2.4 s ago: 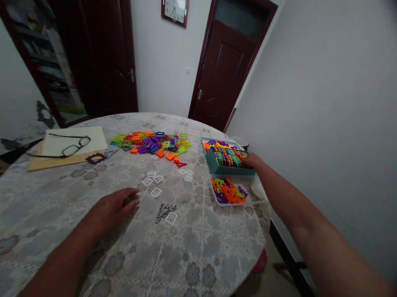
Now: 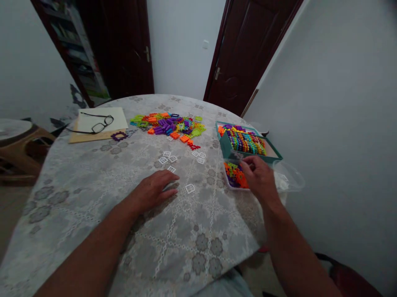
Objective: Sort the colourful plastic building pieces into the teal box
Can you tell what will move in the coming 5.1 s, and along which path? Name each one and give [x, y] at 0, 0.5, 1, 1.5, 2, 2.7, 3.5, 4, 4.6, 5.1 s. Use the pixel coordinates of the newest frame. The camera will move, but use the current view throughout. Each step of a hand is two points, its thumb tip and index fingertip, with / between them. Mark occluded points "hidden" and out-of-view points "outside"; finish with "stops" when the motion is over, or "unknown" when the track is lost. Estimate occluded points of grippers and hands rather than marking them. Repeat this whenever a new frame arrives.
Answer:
small white square frame: [190, 188] [190, 188] [182, 189] [177, 190] [144, 175] [141, 178] hidden hidden hidden hidden
small white square frame: [171, 170] [171, 170] [171, 170] [171, 170] [171, 170] [171, 170] [171, 170] [161, 175] hidden hidden
small white square frame: [202, 155] [202, 155] [202, 155] [202, 155] [197, 157] [188, 159] [197, 164] hidden hidden hidden
left hand: [175, 190]/[178, 181] [175, 192]/[178, 186] [173, 191]/[174, 186] [173, 191]/[175, 184] [162, 175]/[163, 176] [158, 178]/[161, 178] [161, 179]/[162, 180] [160, 180]/[163, 176] [157, 183]/[159, 181] [159, 181]/[159, 182]
right hand: [242, 164]/[241, 164] [240, 170]/[238, 171] [189, 191]/[190, 187] [189, 190]/[191, 189] [182, 163]/[182, 157] [187, 161]/[181, 155] [199, 165]/[198, 162] [168, 177]/[160, 171] [176, 172]/[175, 168] [181, 171]/[184, 168]

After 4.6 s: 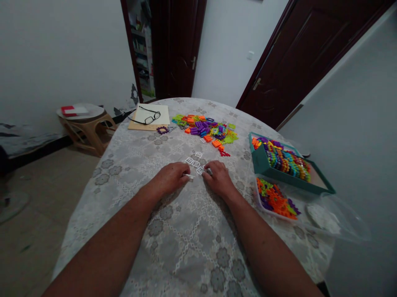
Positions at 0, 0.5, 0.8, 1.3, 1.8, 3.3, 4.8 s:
left hand: [187, 178]/[189, 177] [189, 177]/[189, 179] [190, 177]/[191, 176] [189, 178]/[190, 178] [189, 178]/[191, 176] [189, 177]/[192, 169] [186, 176]/[191, 167]
right hand: [205, 173]/[204, 169] [210, 173]/[212, 171] [205, 172]/[204, 172] [202, 169]/[200, 166] [201, 172]/[199, 170] [198, 173]/[196, 173] [195, 171]/[193, 170]

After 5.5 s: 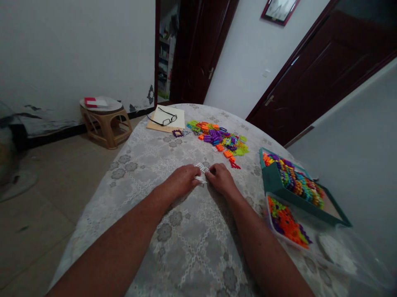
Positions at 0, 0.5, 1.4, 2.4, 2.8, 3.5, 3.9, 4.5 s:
left hand: [197, 182]/[200, 178] [197, 181]/[199, 177] [196, 182]/[201, 175] [197, 182]/[200, 178] [196, 181]/[199, 178] [196, 180]/[201, 172] [196, 181]/[200, 175] [197, 176]/[204, 164]
right hand: [208, 173]/[209, 172] [211, 175]/[212, 174] [210, 176]/[211, 174] [203, 168]/[199, 161] [206, 168]/[207, 168] [211, 178]/[203, 175] [206, 185]/[199, 175] [206, 184]/[202, 176]

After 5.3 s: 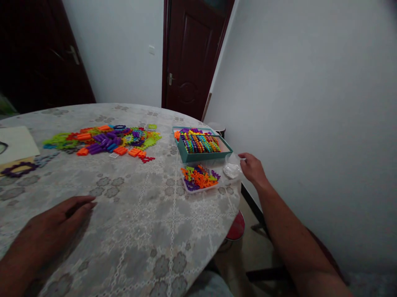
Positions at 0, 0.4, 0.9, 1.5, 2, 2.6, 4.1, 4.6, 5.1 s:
grey triangular toothed piece: [45, 159] [45, 159] [45, 159] [69, 172] [90, 182] [94, 185] [118, 189] stops
heap of colourful building pieces: [105, 141] [105, 141] [105, 141] [105, 141] [105, 141] [105, 141] [122, 145] [125, 148] [126, 156]
left hand: [84, 203]/[88, 202] [89, 205]/[94, 204] [65, 200]/[73, 189] [60, 169]/[44, 165] [99, 190]/[91, 181] [99, 197]/[93, 186] [73, 134]/[65, 127] [97, 135]/[98, 136] [107, 154]/[107, 152]
right hand: [242, 161]/[237, 157] [172, 203]/[163, 198] [112, 235]/[101, 226] [115, 235]/[99, 229] [112, 236]/[99, 229] [100, 242]/[96, 228] [114, 237]/[105, 228] unknown

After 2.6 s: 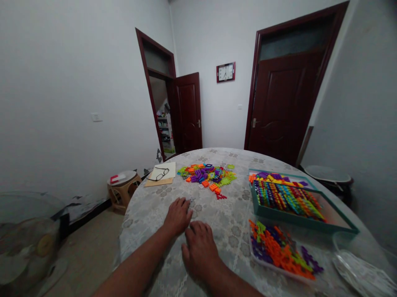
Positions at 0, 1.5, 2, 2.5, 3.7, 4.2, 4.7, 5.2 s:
purple toothed square frame: [170, 182] [170, 182] [170, 182] [170, 182] [205, 219] [211, 214] [217, 219] [223, 221]
grey triangular toothed piece: [190, 201] [200, 211] [200, 211] [200, 211] [200, 211] [200, 211] hidden hidden
heap of colourful building pieces: [207, 175] [209, 176] [211, 179] [210, 185] [215, 186] stops
left hand: [190, 211]/[190, 202] [190, 166]/[188, 162] [199, 168]/[199, 168] [200, 181]/[201, 180] [198, 202]/[201, 196] [200, 215]/[201, 205] [192, 231]/[202, 208] [205, 228]/[207, 210]
right hand: [184, 246]/[184, 233] [190, 251]/[188, 238] unknown

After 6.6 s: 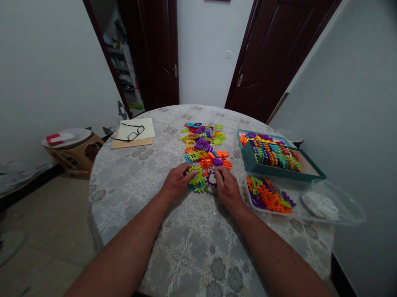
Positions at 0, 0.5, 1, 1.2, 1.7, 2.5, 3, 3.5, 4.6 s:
purple toothed square frame: [212, 178] [208, 176] [190, 166] [191, 169] hidden hidden hidden hidden hidden
lime green toothed piece: [195, 172] [200, 173] [188, 158] [189, 159] [196, 172] hidden hidden hidden hidden
light blue toothed square frame: [194, 188] [194, 188] [194, 188] [194, 188] [194, 188] [194, 188] [201, 182] [205, 177] hidden
stack of green, purple and blue toothed pieces: hidden hidden hidden hidden hidden [200, 175] [191, 166] [203, 181] [203, 179]
left hand: [197, 172]/[196, 173] [201, 179]/[201, 174] [187, 165]/[187, 163] [188, 167]/[189, 165] [197, 178]/[199, 175] [197, 180]/[202, 174] [189, 173]/[192, 167] [196, 185]/[205, 175] [197, 183]/[205, 171]
right hand: [216, 172]/[212, 172] [208, 180]/[203, 174] [202, 193]/[198, 184] [207, 186]/[204, 187] [211, 182]/[205, 175] [209, 184]/[207, 168] [208, 185]/[206, 186] [210, 180]/[209, 184] [210, 187]/[203, 168]

